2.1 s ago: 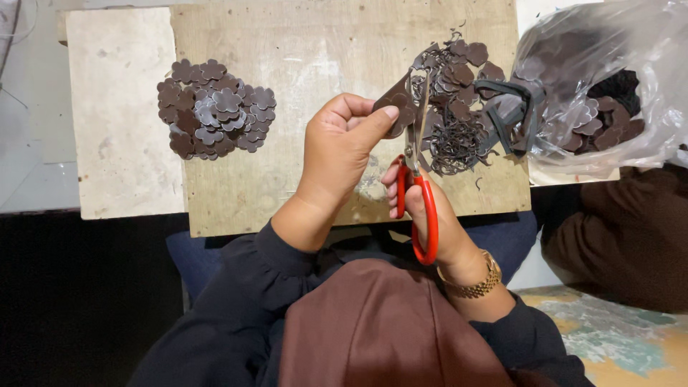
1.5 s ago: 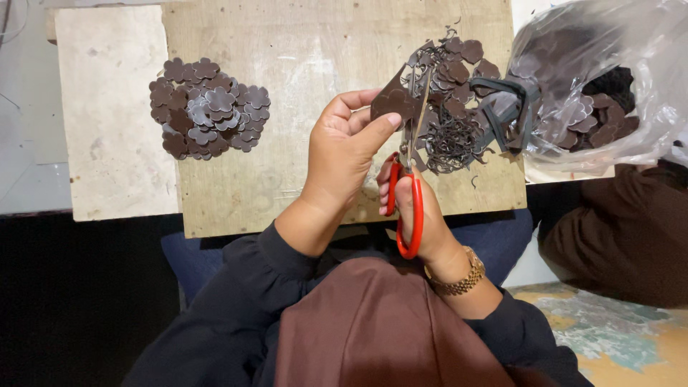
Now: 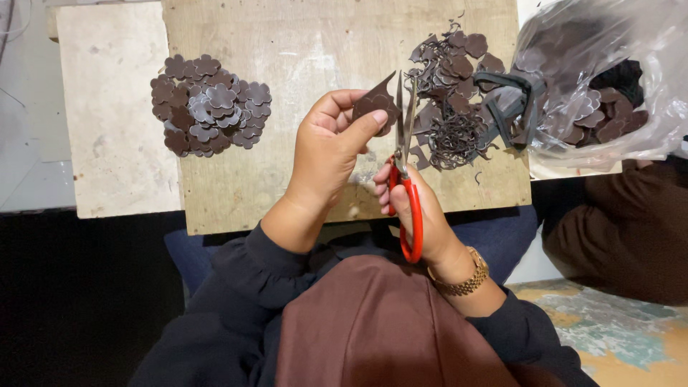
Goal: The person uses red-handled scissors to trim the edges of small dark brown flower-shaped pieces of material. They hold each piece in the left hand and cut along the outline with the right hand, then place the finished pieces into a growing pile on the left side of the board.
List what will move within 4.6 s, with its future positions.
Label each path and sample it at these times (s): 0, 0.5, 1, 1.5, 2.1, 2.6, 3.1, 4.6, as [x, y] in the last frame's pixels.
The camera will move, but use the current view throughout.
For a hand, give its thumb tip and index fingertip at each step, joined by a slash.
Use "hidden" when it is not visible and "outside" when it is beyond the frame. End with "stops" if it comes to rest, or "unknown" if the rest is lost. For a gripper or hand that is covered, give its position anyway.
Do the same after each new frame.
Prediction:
left hand: [379, 116]/[371, 95] [381, 113]/[368, 116] [385, 113]/[372, 118] [380, 113]/[368, 115] [375, 115]/[363, 113] [375, 121]/[360, 117] [377, 121]/[371, 111] [376, 126]/[366, 104]
right hand: [399, 188]/[378, 178] [394, 187]/[373, 181] [394, 176]/[377, 185] [394, 181]/[386, 196] stops

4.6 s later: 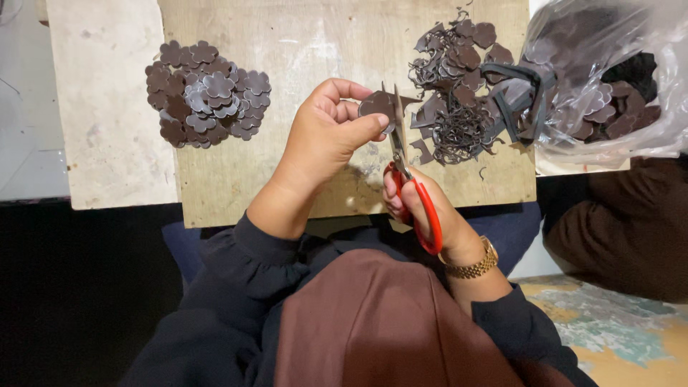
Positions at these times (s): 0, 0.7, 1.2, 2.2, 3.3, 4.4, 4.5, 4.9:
dark brown flower-shaped piece: [380, 110] [379, 111] [378, 117] [387, 124] [394, 126] [382, 123] [379, 121] [371, 119]
left hand: [379, 119]/[368, 96] [377, 118]/[366, 98] [378, 125]/[365, 103] [388, 129]/[384, 122] [392, 125]/[383, 126] [380, 117]/[374, 124] [377, 116]/[374, 121] [373, 113]/[371, 118]

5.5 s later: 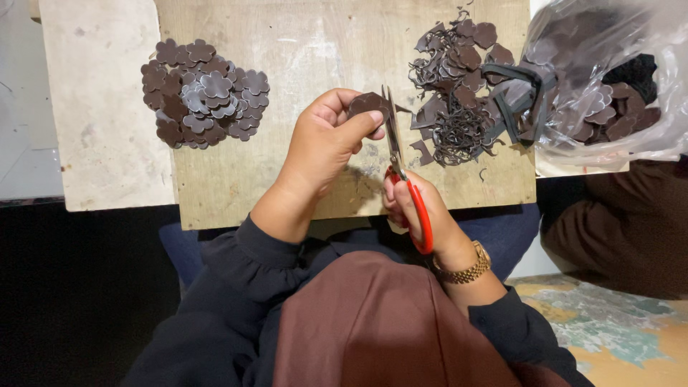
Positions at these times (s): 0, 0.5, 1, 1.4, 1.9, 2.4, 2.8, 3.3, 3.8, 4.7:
dark brown flower-shaped piece: [369, 111] [374, 119] [372, 112] [376, 114] [376, 111] [378, 112] [379, 112] [381, 119] [380, 121] [383, 125]
left hand: [375, 115]/[373, 106] [383, 125]/[378, 115] [375, 122]/[370, 109] [380, 122]/[382, 128] [380, 120]/[380, 128] [379, 120]/[378, 126] [378, 122]/[376, 129] [382, 128]/[378, 138] [380, 126]/[379, 128] [382, 127]/[383, 123]

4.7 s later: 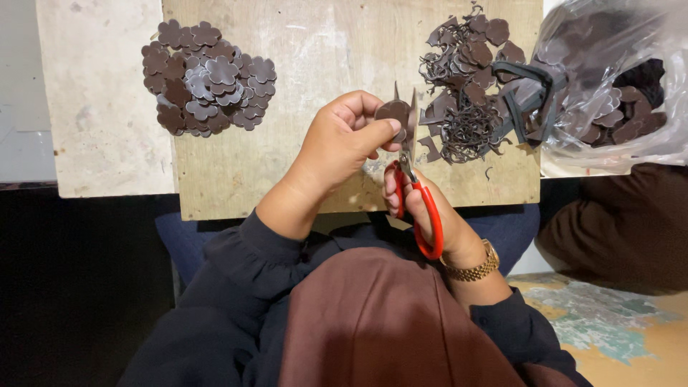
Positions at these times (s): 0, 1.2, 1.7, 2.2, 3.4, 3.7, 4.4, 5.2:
dark brown flower-shaped piece: [393, 119] [399, 125] [406, 127] [405, 126] [386, 122] [385, 122] [380, 109] [391, 113]
left hand: [393, 121]/[394, 117] [400, 122]/[402, 118] [403, 124]/[399, 127] [404, 125]/[399, 130] [386, 116]/[384, 120] [386, 116]/[383, 119] [388, 117]/[382, 106] [397, 121]/[392, 113]
right hand: [411, 192]/[388, 191] [422, 188]/[388, 191] [426, 181]/[386, 185] [421, 174]/[395, 188] [414, 185]/[402, 199] [414, 187]/[402, 201] [407, 187]/[395, 199] [415, 186]/[402, 198]

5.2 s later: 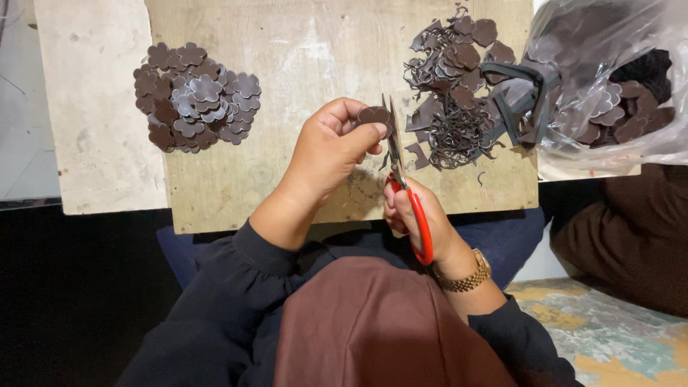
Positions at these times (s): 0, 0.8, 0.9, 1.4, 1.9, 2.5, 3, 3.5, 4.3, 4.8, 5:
red-handled scissors: [399, 180] [390, 183] [389, 184] [385, 188] [389, 187] [384, 188] [387, 185] [388, 185] [392, 183] stops
dark brown flower-shaped piece: [374, 121] [360, 127] [360, 127] [358, 134] [363, 134] [361, 139] [364, 137] [372, 143] [377, 139] [381, 144] [383, 144]
left hand: [380, 129]/[376, 121] [366, 133]/[359, 113] [365, 133]/[357, 112] [367, 142]/[355, 114] [368, 143]/[355, 119] [368, 145]/[354, 123] [370, 144]/[353, 124] [376, 147]/[369, 139] [378, 140]/[373, 134] [382, 149]/[379, 145] [382, 145]/[382, 149]
right hand: [400, 195]/[391, 206] [392, 199]/[385, 209] [392, 201]/[386, 210] [388, 205]/[379, 214] [396, 204]/[383, 212] [391, 205]/[379, 217] [394, 204]/[381, 210] [393, 207]/[371, 206] [398, 206]/[372, 200] [403, 206]/[371, 194] [408, 208]/[372, 197]

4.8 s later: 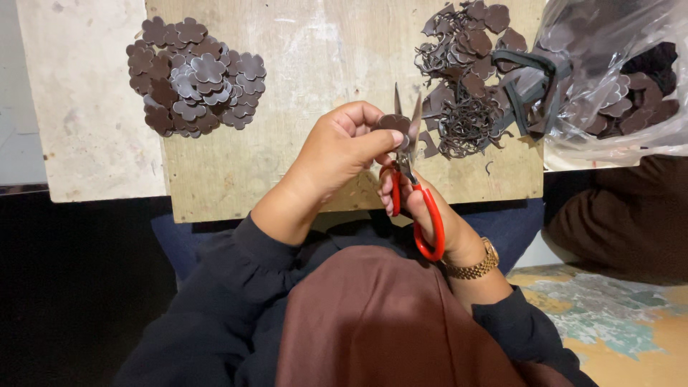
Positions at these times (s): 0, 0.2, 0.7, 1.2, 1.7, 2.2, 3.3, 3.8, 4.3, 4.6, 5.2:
dark brown flower-shaped piece: [393, 131] [395, 131] [394, 130] [401, 131] [399, 127] [391, 124] [372, 115] [376, 116] [372, 112] [370, 111] [371, 117]
left hand: [394, 137]/[391, 133] [395, 133]/[393, 136] [393, 133]/[394, 139] [400, 131]/[393, 137] [398, 126]/[390, 131] [390, 121]/[384, 128] [373, 113]/[365, 115] [381, 118]/[372, 119] [376, 114]/[370, 111] [377, 118]/[371, 106] [376, 122]/[366, 107]
right hand: [416, 195]/[379, 183] [421, 197]/[380, 186] [432, 197]/[382, 191] [423, 185]/[394, 188] [417, 181]/[399, 190] [415, 183]/[399, 194] [401, 189]/[394, 202] [405, 182]/[392, 197] [402, 190]/[395, 202] stops

